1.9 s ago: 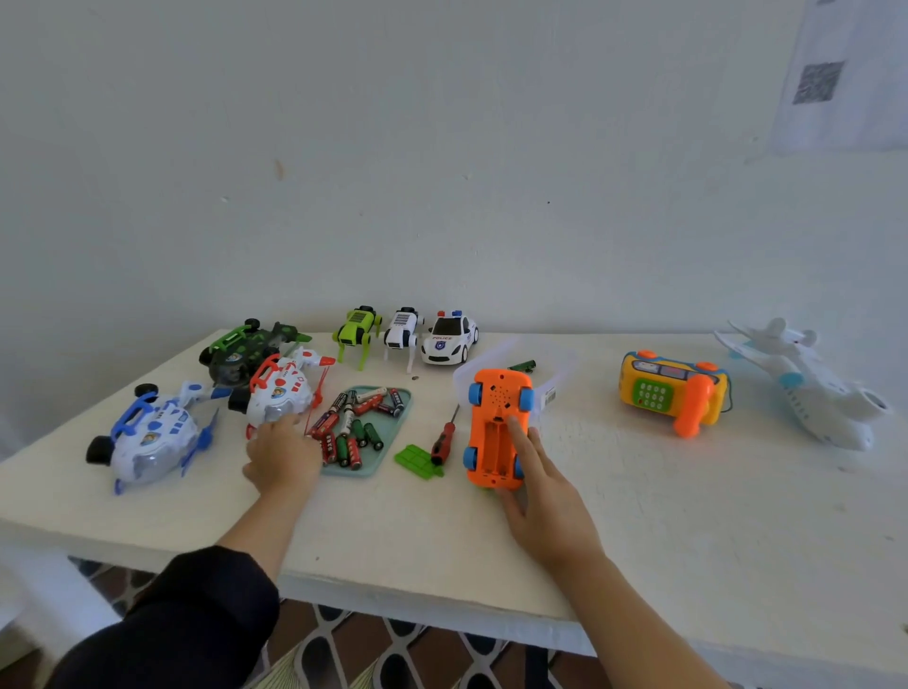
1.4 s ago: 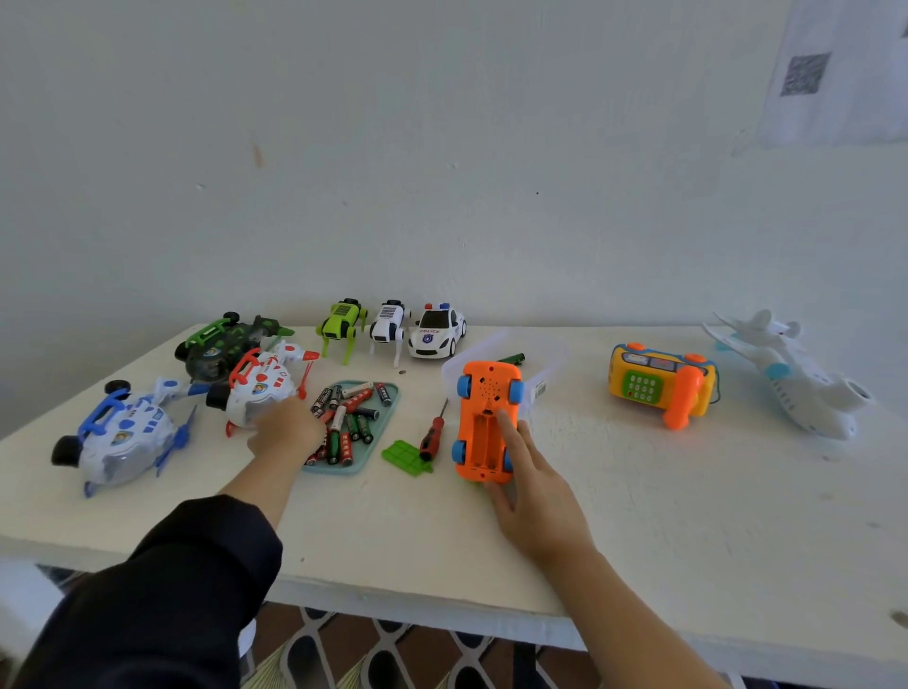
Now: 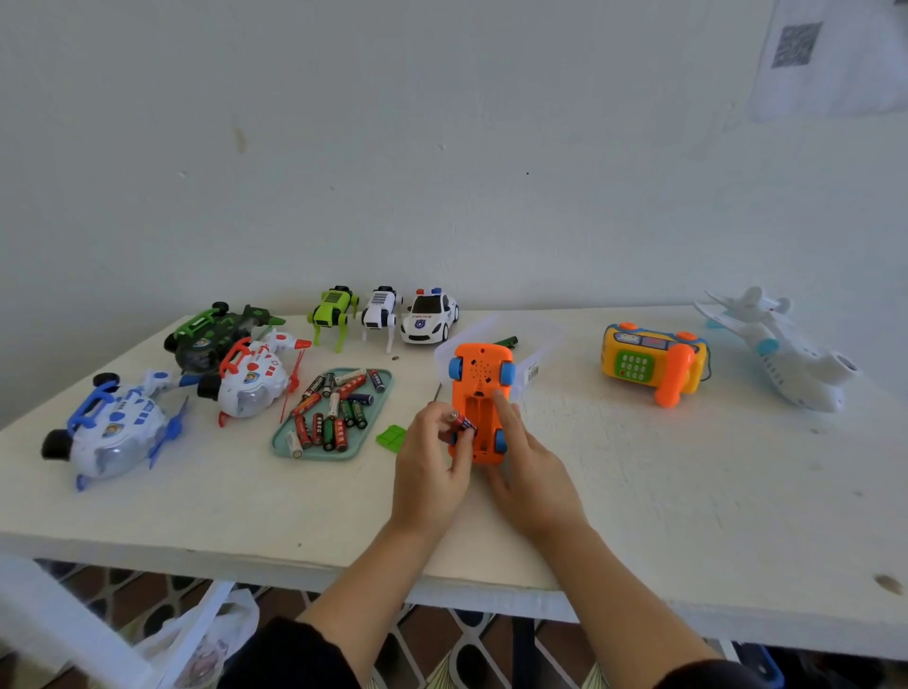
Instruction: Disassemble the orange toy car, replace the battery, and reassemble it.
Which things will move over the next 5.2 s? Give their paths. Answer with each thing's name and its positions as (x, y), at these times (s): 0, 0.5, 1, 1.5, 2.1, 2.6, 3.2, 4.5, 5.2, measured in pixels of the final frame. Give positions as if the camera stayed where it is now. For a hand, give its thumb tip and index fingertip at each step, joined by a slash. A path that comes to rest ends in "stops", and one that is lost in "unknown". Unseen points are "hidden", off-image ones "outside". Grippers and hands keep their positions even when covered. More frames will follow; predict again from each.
green battery cover: (392, 439) (392, 439) (392, 439) (392, 439) (392, 439) (392, 439) (392, 439) (488, 425) (496, 428)
black battery: (463, 423) (488, 430) (491, 427) (493, 426) (489, 426) (490, 424) (492, 425) hidden hidden
left hand: (469, 427)/(456, 405) (477, 427)/(479, 395) (452, 406)/(445, 389) (368, 392)/(374, 376) (464, 448)/(472, 443) (486, 449)/(449, 381) (464, 397)/(462, 402) (469, 400)/(486, 391) (477, 407)/(495, 383)
right hand: (479, 453)/(495, 390) (491, 452)/(497, 393) (495, 455)/(504, 399) (497, 456)/(510, 396) (501, 458)/(495, 390) (495, 447)/(505, 388) (500, 448)/(529, 386) (483, 453)/(505, 405) (486, 447)/(509, 401)

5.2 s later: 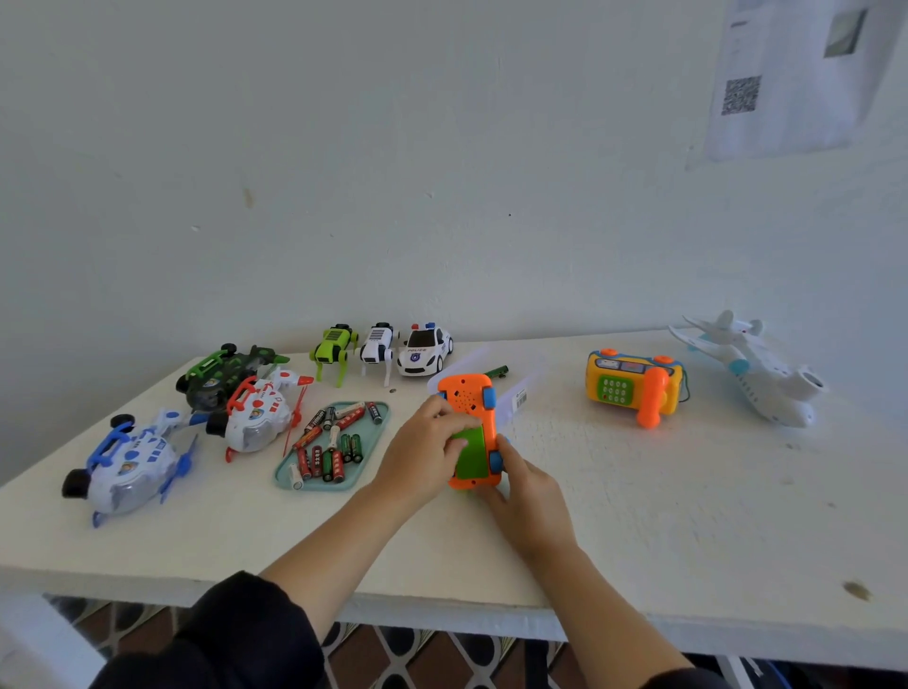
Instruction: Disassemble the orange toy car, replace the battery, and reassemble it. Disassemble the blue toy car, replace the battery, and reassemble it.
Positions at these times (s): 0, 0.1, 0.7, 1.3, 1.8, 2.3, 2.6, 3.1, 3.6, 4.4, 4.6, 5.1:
orange and green toy phone car: (470, 426) (470, 426) (470, 427) (527, 426) (466, 334) (477, 304) (479, 328) (481, 321) (475, 333) stops
blue and yellow toy phone car: (634, 385) (634, 385) (634, 385) (634, 385) (634, 385) (634, 385) (634, 385) (634, 385) (677, 353) (509, 401) (514, 422) (511, 413)
left hand: (462, 435)/(479, 411) (463, 440)/(471, 400) (471, 419)/(458, 413) (487, 467)/(506, 366) (466, 345)/(452, 344) (490, 302)/(464, 310) (499, 328)/(480, 333) (500, 331)/(477, 337) (510, 374)/(503, 354) (533, 404)/(486, 367) (505, 393)/(496, 398) (507, 430)/(495, 385)
right hand: (472, 473)/(493, 428) (472, 476)/(492, 432) (476, 470)/(496, 426) (564, 427)/(543, 425) (540, 382)/(522, 378) (547, 375)/(534, 378) (568, 374)/(566, 369) (602, 384)/(614, 350) (686, 358)/(701, 358) (508, 476)/(543, 407) (486, 473)/(516, 420) (481, 444)/(517, 400)

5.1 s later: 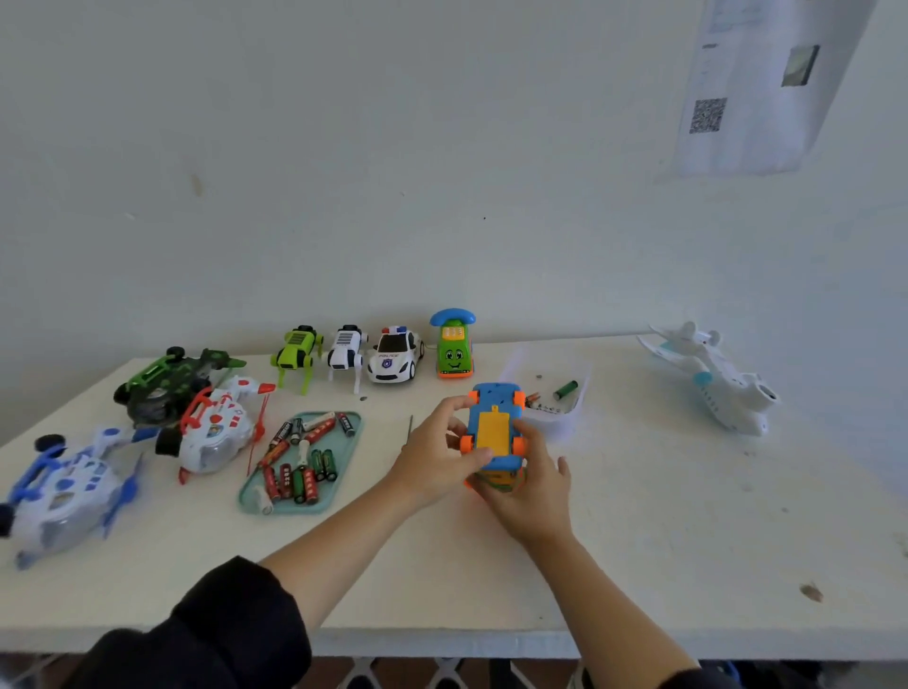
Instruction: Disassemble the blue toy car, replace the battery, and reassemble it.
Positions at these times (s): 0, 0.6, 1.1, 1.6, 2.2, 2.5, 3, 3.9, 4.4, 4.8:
blue and yellow toy phone car: (495, 430) (477, 434) (481, 433) (476, 437) (477, 438) (471, 438) (480, 434) (476, 432) (471, 433) (479, 433)
yellow battery cover: (492, 432) (467, 453) (466, 459) (460, 464) (461, 465) (458, 466) (464, 475) (390, 476) stops
red-handled screwdriver: (410, 426) (406, 452) (381, 427) (400, 400) (422, 379) (431, 332) (418, 337) (387, 434) (397, 421) (431, 410)
left hand: (492, 449)/(478, 401) (404, 452)/(389, 450) (394, 423)/(384, 414) (421, 390)/(409, 378) (440, 371)/(430, 357) (442, 322)/(437, 327) (425, 338)/(424, 331) (399, 428)/(410, 393) (432, 409)/(404, 398) (465, 404)/(441, 400)
right hand: (469, 468)/(502, 418) (455, 479)/(497, 417) (456, 483)/(498, 409) (456, 490)/(496, 415) (453, 491)/(489, 415) (454, 494)/(483, 416) (458, 485)/(499, 412) (460, 481)/(492, 416) (458, 489)/(486, 418) (461, 493)/(484, 426)

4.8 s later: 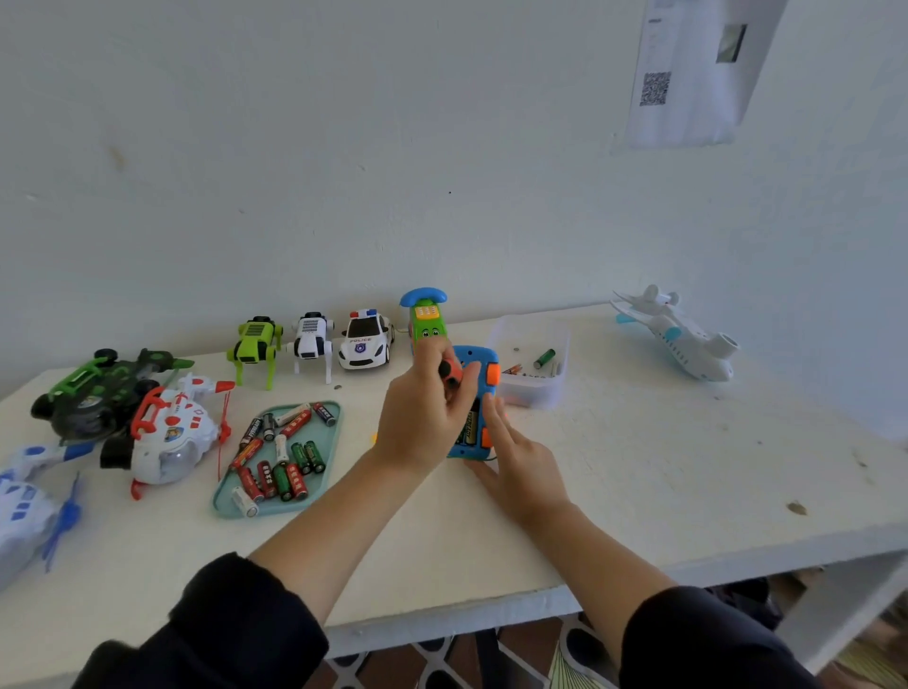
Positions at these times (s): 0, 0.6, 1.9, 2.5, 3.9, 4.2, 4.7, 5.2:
blue and yellow toy phone car: (475, 402) (470, 399) (464, 394) (476, 397) (492, 390) (486, 393) (487, 382) (484, 390)
red-handled screwdriver: (447, 369) hidden hidden (473, 315) (341, 403) (369, 384) (426, 347) (429, 361)
clear plastic container: (531, 362) (531, 362) (531, 362) (517, 336) (385, 416) (396, 415) (404, 428) (404, 428)
black and copper battery: (471, 426) (467, 480) (467, 480) hidden hidden hidden hidden hidden
dark green battery: (460, 421) (461, 419) (459, 413) (466, 416) (484, 408) (480, 412) (479, 401) (476, 410)
left hand: (478, 362)/(452, 360) (452, 343)/(458, 334) (488, 325)/(474, 329) (470, 331)/(467, 327) (328, 420)/(329, 423) (328, 419)/(328, 424) (458, 322)/(444, 346) (460, 337)/(444, 357)
right hand: (464, 465)/(482, 394) (469, 459)/(484, 390) (492, 442)/(463, 392) (488, 472)/(479, 437) (497, 445)/(494, 420) (492, 441)/(492, 396) (483, 451)/(492, 401) (496, 442)/(489, 385)

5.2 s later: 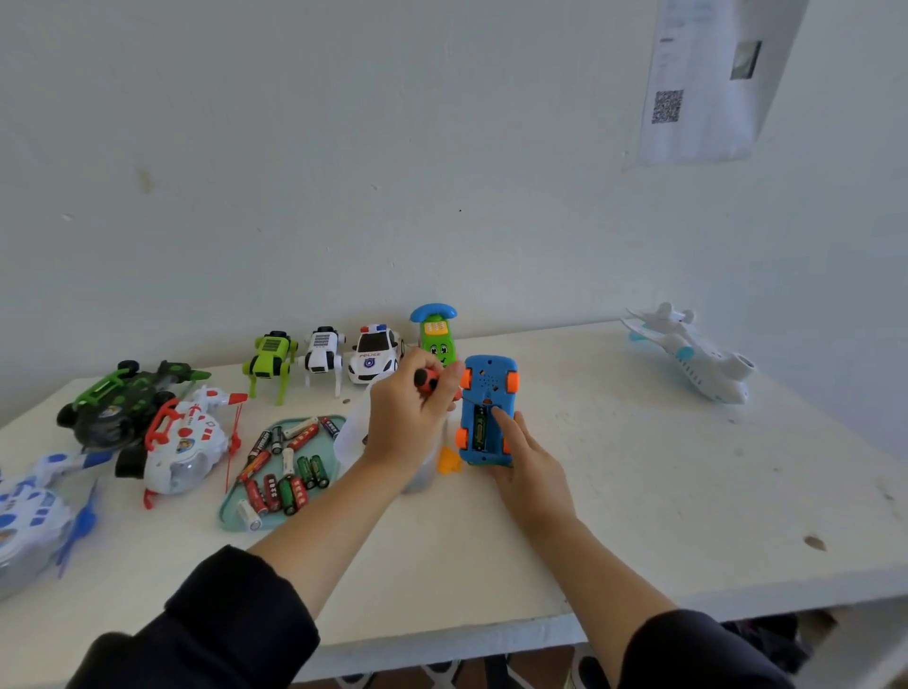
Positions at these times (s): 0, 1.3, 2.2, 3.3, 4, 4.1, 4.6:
red-handled screwdriver: (428, 381) (462, 350) (455, 343) (464, 309) (438, 304) (453, 301) (450, 352)
left hand: (458, 358)/(444, 376) (497, 326)/(467, 352) (483, 321)/(460, 350) (479, 292)/(466, 323) (454, 285)/(442, 309) (465, 292)/(457, 305) (475, 339)/(462, 361)
right hand: (499, 462)/(493, 404) (507, 460)/(501, 401) (505, 461)/(493, 421) (501, 494)/(490, 451) (498, 490)/(489, 442) (496, 480)/(490, 426) (484, 454)/(493, 435)

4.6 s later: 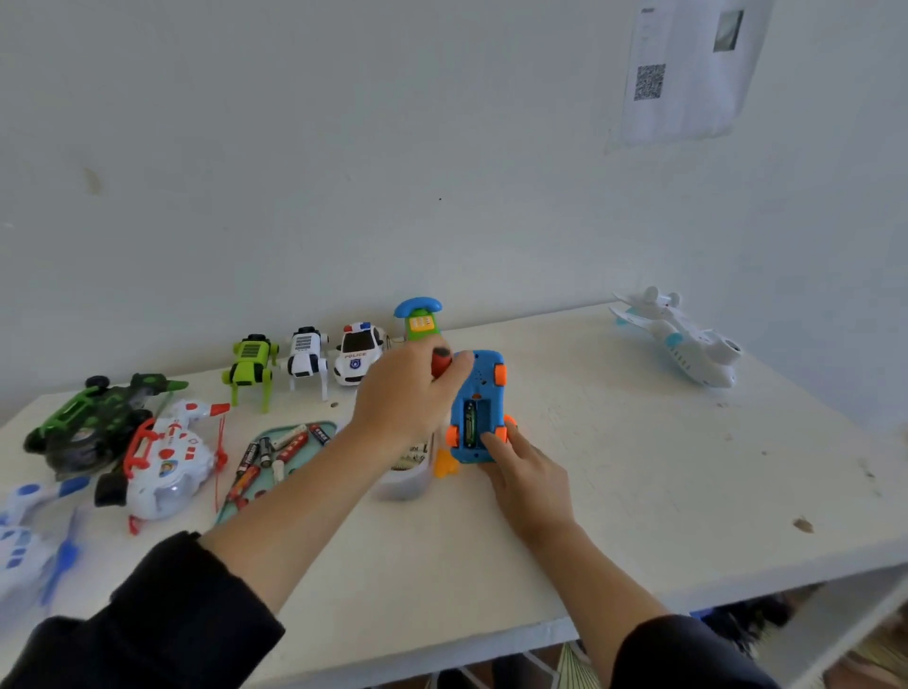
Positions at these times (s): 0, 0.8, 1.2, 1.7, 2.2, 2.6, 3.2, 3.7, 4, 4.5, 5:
blue and yellow toy phone car: (478, 405) (483, 410) (502, 399) (493, 400) (489, 394) (486, 402) (494, 408) (491, 411) (489, 411) (482, 412) (481, 410)
red-handled screwdriver: (441, 362) (447, 448) (449, 486) (447, 521) (477, 412) (406, 408) (389, 462) (419, 446) (349, 459) (364, 494) (364, 494)
clear plastic container: (403, 457) (403, 457) (403, 457) (403, 457) (403, 457) (403, 457) (358, 419) (405, 419) stops
dark green battery: (470, 423) (475, 429) (489, 416) (482, 418) (445, 421) (414, 424) hidden hidden hidden hidden hidden
left hand: (467, 348)/(454, 370) (460, 498)/(465, 492) (439, 507)/(444, 466) (452, 526)/(452, 523) (481, 420)/(465, 405) (415, 427)/(403, 427) (390, 452)/(373, 467) (436, 446)/(418, 459) (356, 462)/(357, 447) (324, 454)/(336, 459) (225, 437)/(243, 426)
right hand: (480, 457)/(488, 438) (496, 481)/(501, 467) (495, 463)/(502, 452) (491, 459)/(499, 453) (491, 465)/(492, 460) (490, 475)/(494, 450) (492, 463)/(497, 449) (479, 467)/(491, 444) (481, 465)/(491, 441) (470, 469)/(482, 435) (474, 487)/(484, 438)

